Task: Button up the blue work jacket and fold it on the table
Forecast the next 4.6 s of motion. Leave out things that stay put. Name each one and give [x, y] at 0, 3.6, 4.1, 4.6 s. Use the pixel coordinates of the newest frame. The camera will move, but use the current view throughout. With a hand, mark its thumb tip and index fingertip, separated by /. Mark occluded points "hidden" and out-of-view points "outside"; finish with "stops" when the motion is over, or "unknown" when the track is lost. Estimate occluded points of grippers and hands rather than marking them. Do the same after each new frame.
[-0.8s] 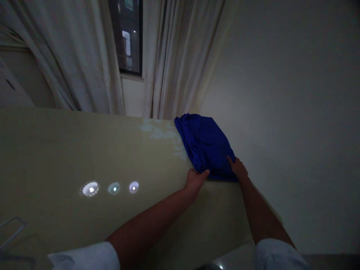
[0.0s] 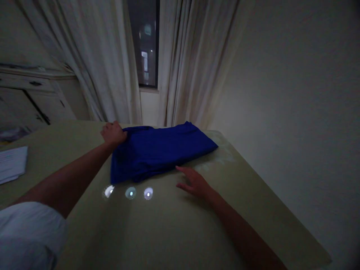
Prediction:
stack of folded blue work clothes: [160, 150] [98, 131] stops
blue work jacket with reflective stripes: hidden [170, 170] [160, 240] [165, 210]
left hand: [133, 131]/[125, 126] [142, 161]/[134, 152] [51, 258]/[76, 244] [164, 175]/[164, 173]
right hand: [179, 181]/[176, 167] [219, 184]/[214, 164] [279, 213]/[261, 193] [170, 180]/[169, 166]

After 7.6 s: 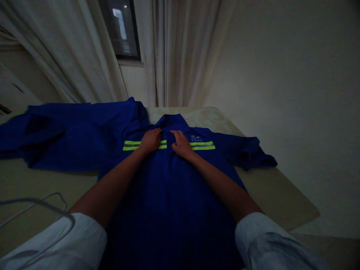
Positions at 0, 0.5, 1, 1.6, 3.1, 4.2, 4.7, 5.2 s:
blue work jacket with reflective stripes: [170, 184] [172, 189] [172, 203] [176, 197] [171, 213] [167, 216] [169, 214] [169, 213]
left hand: [160, 136]/[163, 131] [161, 138]/[166, 137] [173, 163]/[174, 151] [181, 165]/[175, 148] outside unknown
right hand: [176, 144]/[171, 132] [163, 169]/[164, 166] outside [221, 232]/[233, 243] outside outside outside outside

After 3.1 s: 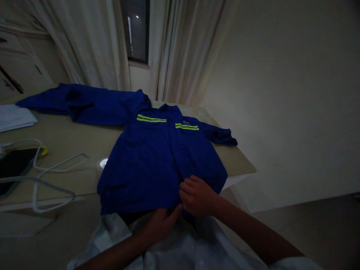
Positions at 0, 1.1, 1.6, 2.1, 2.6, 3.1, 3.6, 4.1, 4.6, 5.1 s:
blue work jacket with reflective stripes: [164, 159] [162, 159] [163, 158] [164, 158] [165, 159] [164, 159] [165, 161] [160, 168] [161, 162] [166, 162]
right hand: [180, 202]/[185, 199] [180, 203]/[181, 205] [180, 210]/[181, 212] [181, 206]/[184, 211] [176, 201]/[184, 204] [176, 202]/[183, 206] [173, 200]/[181, 201] [172, 132]/[174, 136] [172, 126]/[172, 127] [177, 117]/[176, 119]

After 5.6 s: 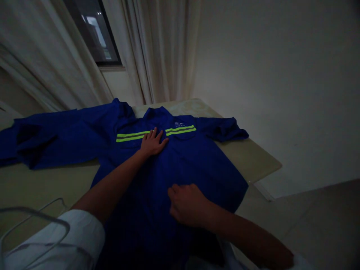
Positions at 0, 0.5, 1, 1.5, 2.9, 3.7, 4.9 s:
blue work jacket with reflective stripes: [166, 180] [167, 169] [169, 159] [164, 164] [165, 178] [161, 178] [158, 175]
left hand: [167, 138]/[161, 130] [167, 135]/[162, 127] [156, 114]/[145, 105] [154, 119]/[152, 118] [152, 131]/[154, 127] [89, 132]/[73, 124] [121, 127]/[111, 125]
right hand: [170, 205]/[173, 197] [149, 177]/[155, 169] [149, 165]/[150, 155] [149, 163]/[149, 155] [180, 108]/[183, 108] [172, 136]/[176, 126] [182, 126]/[186, 122]

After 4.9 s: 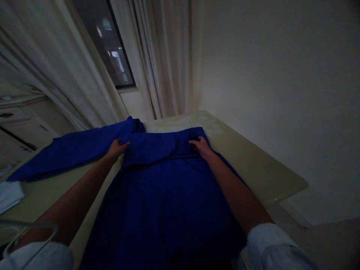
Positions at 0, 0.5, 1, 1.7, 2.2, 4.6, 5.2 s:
blue work jacket with reflective stripes: [166, 191] [168, 188] [160, 171] [153, 186] [146, 221] [144, 174] [152, 171]
left hand: [133, 143]/[125, 141] [138, 142]/[133, 144] [126, 127]/[116, 125] [165, 204]/[168, 188] [166, 245]/[173, 227] unknown
right hand: [189, 140]/[193, 136] [202, 134]/[212, 132] [186, 122]/[193, 111] [175, 204]/[173, 178] [171, 233]/[165, 211] [171, 175]/[167, 157] [198, 166]/[187, 163]

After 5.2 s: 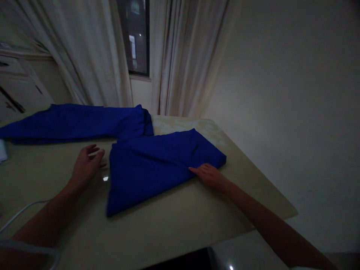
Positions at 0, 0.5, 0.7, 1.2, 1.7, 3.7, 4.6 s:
blue work jacket with reflective stripes: [160, 165] [217, 160] [219, 156] [221, 140] [232, 141] stops
blue work jacket with reflective stripes: hidden hidden hidden hidden [91, 119] [158, 203] [161, 190]
left hand: [106, 149]/[99, 145] [115, 153]/[111, 148] [115, 155]/[111, 150] [122, 154]/[121, 148] [131, 127]/[130, 129] [94, 177]/[100, 169] [140, 114]/[144, 112]
right hand: [201, 172]/[191, 166] [193, 166]/[198, 152] [198, 161]/[200, 149] [199, 146]/[197, 138] [184, 159]/[183, 150] [218, 164]/[214, 155] [184, 142]/[190, 133]

